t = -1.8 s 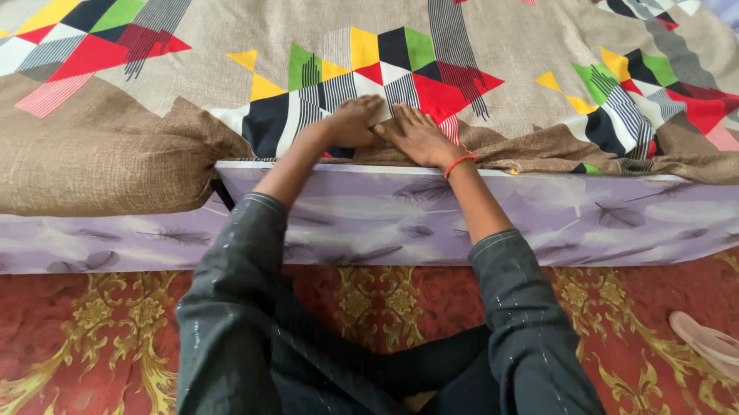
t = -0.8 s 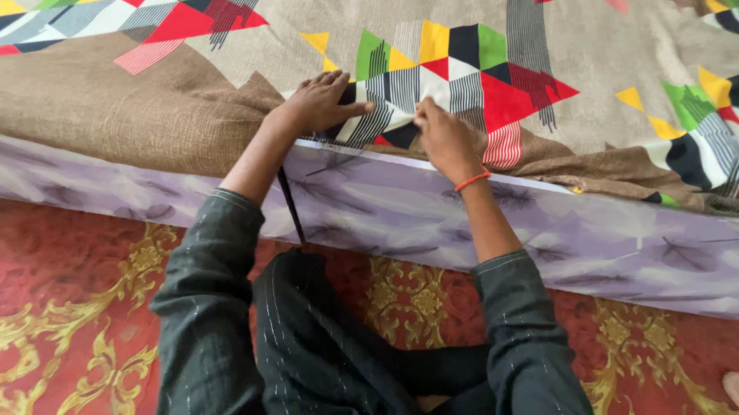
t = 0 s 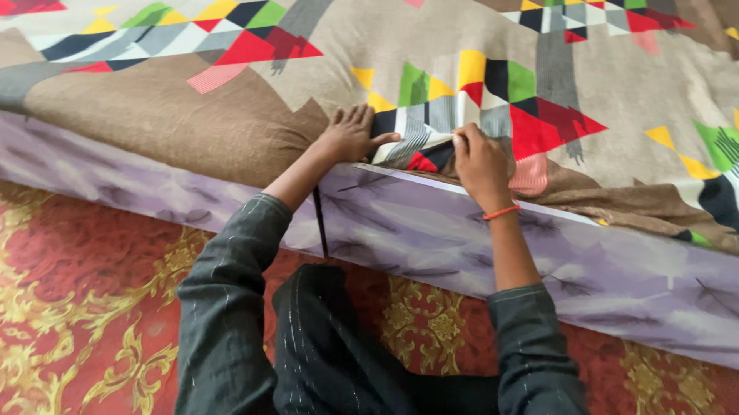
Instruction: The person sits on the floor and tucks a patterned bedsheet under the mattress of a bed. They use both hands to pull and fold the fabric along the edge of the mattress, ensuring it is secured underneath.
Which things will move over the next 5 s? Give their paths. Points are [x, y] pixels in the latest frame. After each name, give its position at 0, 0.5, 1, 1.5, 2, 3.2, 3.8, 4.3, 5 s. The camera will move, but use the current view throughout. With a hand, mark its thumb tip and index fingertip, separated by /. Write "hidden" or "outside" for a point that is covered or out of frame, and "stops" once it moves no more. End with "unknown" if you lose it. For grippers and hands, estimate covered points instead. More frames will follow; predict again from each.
patterned bedsheet: [450, 92] [437, 95] [439, 95] [441, 99] [431, 98] [444, 95] [448, 98] [459, 102] [461, 100]
left hand: [392, 144]/[379, 112] [294, 109]/[263, 75] [330, 129]/[327, 115] [336, 159]/[348, 149] [346, 153]/[353, 128] [368, 159]/[364, 134] [406, 162]/[399, 126] [468, 181]/[466, 141] [482, 186]/[484, 166]
right hand: [452, 137]/[456, 133] [413, 168]/[421, 133] [417, 165]/[416, 143] [422, 146]/[418, 139] [440, 141]/[432, 136] [455, 172]/[463, 159] [474, 161]/[477, 155] [485, 185]/[487, 172] [512, 182]/[511, 169]

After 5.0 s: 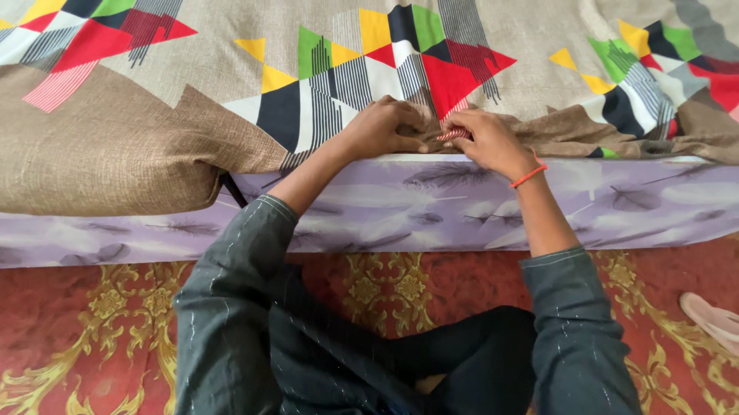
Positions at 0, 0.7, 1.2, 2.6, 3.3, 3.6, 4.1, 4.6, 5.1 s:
patterned bedsheet: [381, 60] [392, 65] [393, 69] [388, 79] [395, 66] [395, 62] [385, 61] [385, 59] [405, 75]
left hand: [422, 151]/[420, 129] [424, 155]/[437, 124] [405, 145]/[412, 113] [374, 143]/[375, 141] [370, 100]/[368, 95] [374, 94]/[370, 88] [372, 117]/[368, 109] [370, 124]/[370, 116] [387, 45]/[379, 41]
right hand: [451, 140]/[447, 126] [504, 123]/[516, 108] [433, 158]/[433, 125] [461, 171]/[455, 170] [391, 171]/[397, 139] [397, 152]/[406, 158] [477, 149]/[487, 132] [544, 153]/[567, 127] [526, 177]/[521, 184]

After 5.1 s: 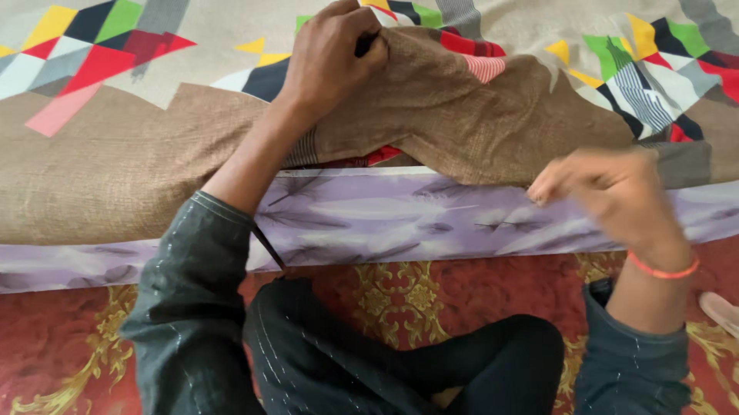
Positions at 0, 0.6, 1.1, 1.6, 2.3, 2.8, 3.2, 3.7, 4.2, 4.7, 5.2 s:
patterned bedsheet: [398, 69] [415, 68] [408, 70] [411, 77] [373, 67] [370, 67] [372, 67] [368, 70] [359, 66] [369, 69] [376, 58]
left hand: [379, 38]/[370, 33] [362, 46]/[356, 36] [364, 71]/[357, 64] [368, 87]/[361, 81] [347, 164]/[339, 150] [317, 178]/[295, 161] [308, 88]/[290, 68] [351, 189]/[324, 143] [380, 131]/[374, 104] [388, 137]/[379, 121] [436, 88]/[424, 61]
right hand: [531, 172]/[526, 180] [479, 129]/[488, 109] [498, 126]/[518, 98] [493, 148]/[503, 147] [457, 116]/[448, 91] [452, 133]/[445, 115] [424, 117]/[431, 91] [374, 151]/[374, 124] [394, 153]/[389, 149] [469, 104]/[473, 77] [474, 130]/[468, 121]

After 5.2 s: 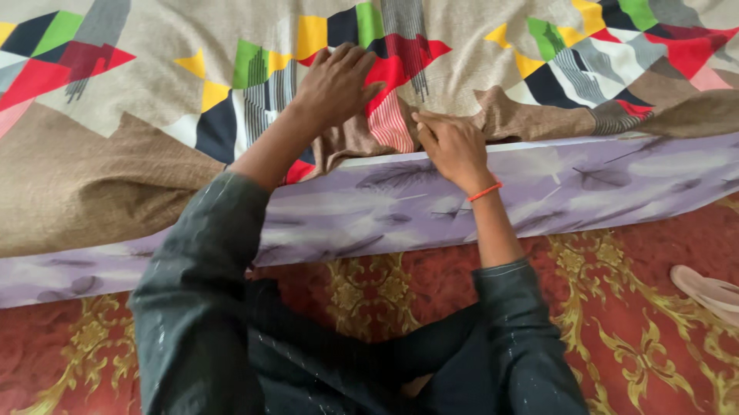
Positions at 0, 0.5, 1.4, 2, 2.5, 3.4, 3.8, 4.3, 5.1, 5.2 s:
patterned bedsheet: [318, 60] [319, 72] [326, 73] [336, 80] [332, 76] [343, 77] [327, 75] [324, 83] [325, 75] [326, 75]
left hand: [381, 85]/[369, 60] [424, 159]/[418, 120] [434, 143]/[433, 135] [442, 142]/[452, 137] [413, 170]/[421, 153] [384, 136]/[371, 88] [388, 177]/[377, 116] [345, 187]/[325, 133] [355, 168]/[340, 119] [349, 177]/[337, 131]
right hand: [420, 124]/[416, 116] [449, 104]/[440, 119] [483, 150]/[480, 133] [559, 117]/[537, 111] [502, 167]/[522, 125] [533, 107]/[536, 96] [436, 115]/[447, 96] [474, 130]/[472, 116] [371, 171]/[378, 142] [375, 173]/[381, 146]

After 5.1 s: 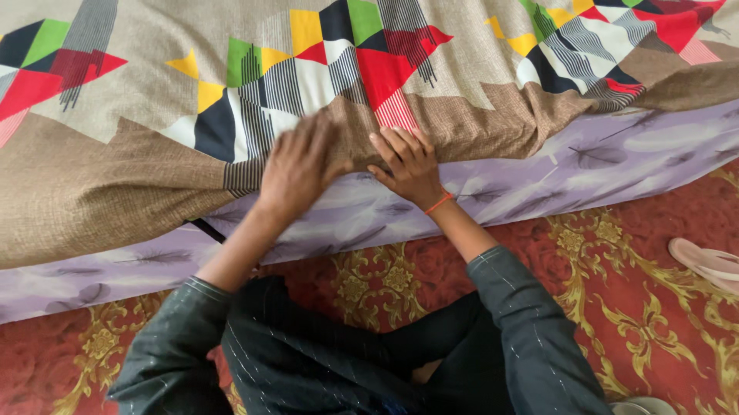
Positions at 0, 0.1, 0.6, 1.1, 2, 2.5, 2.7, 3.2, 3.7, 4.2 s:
patterned bedsheet: [318, 69] [319, 69] [309, 71] [306, 78] [310, 86] [299, 81] [298, 84] [292, 82] [282, 84] [283, 78]
left hand: [353, 162]/[336, 114] [348, 172]/[333, 126] [309, 196]/[318, 178] [337, 169]/[314, 168] [341, 171]/[329, 141] [286, 187]/[286, 161] [280, 183]/[263, 170] [269, 151]/[263, 162] [211, 196]/[199, 182] [204, 151]/[195, 158]
right hand: [369, 165]/[376, 135] [373, 167]/[379, 138] [413, 154]/[399, 140] [391, 147]/[398, 148] [347, 150]/[357, 155] [344, 141]/[355, 150] [344, 141]/[355, 151] [340, 142]/[352, 149] [340, 138]/[352, 144] [337, 141]/[347, 145]

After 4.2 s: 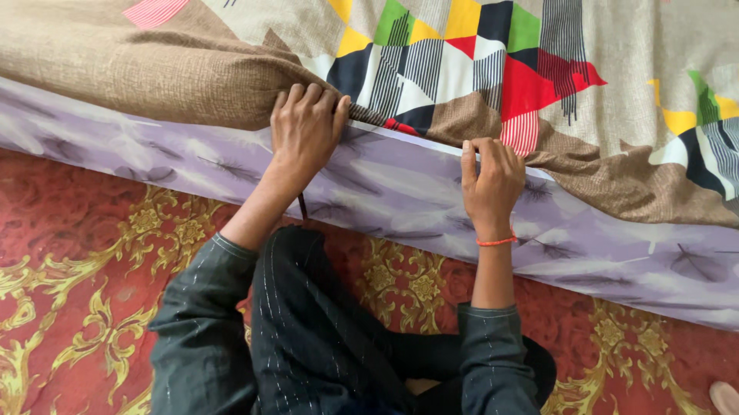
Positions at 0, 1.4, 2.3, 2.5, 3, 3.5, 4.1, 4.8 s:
patterned bedsheet: [450, 63] [464, 73] [479, 76] [481, 75] [487, 79] [496, 86] [491, 81] [489, 81]
left hand: [346, 98]/[333, 102] [451, 144]/[435, 141] [478, 151]/[462, 148] [512, 164]/[487, 165] [513, 158]/[487, 167] [511, 158]/[489, 165] [560, 191]/[540, 181] [574, 214]/[571, 182]
right hand: [466, 142]/[472, 150] [470, 150]/[474, 161] [548, 168]/[545, 185] [554, 168]/[550, 185] [569, 200]/[577, 195] [602, 198]/[605, 200] [607, 179]/[594, 198] [620, 196]/[619, 202]

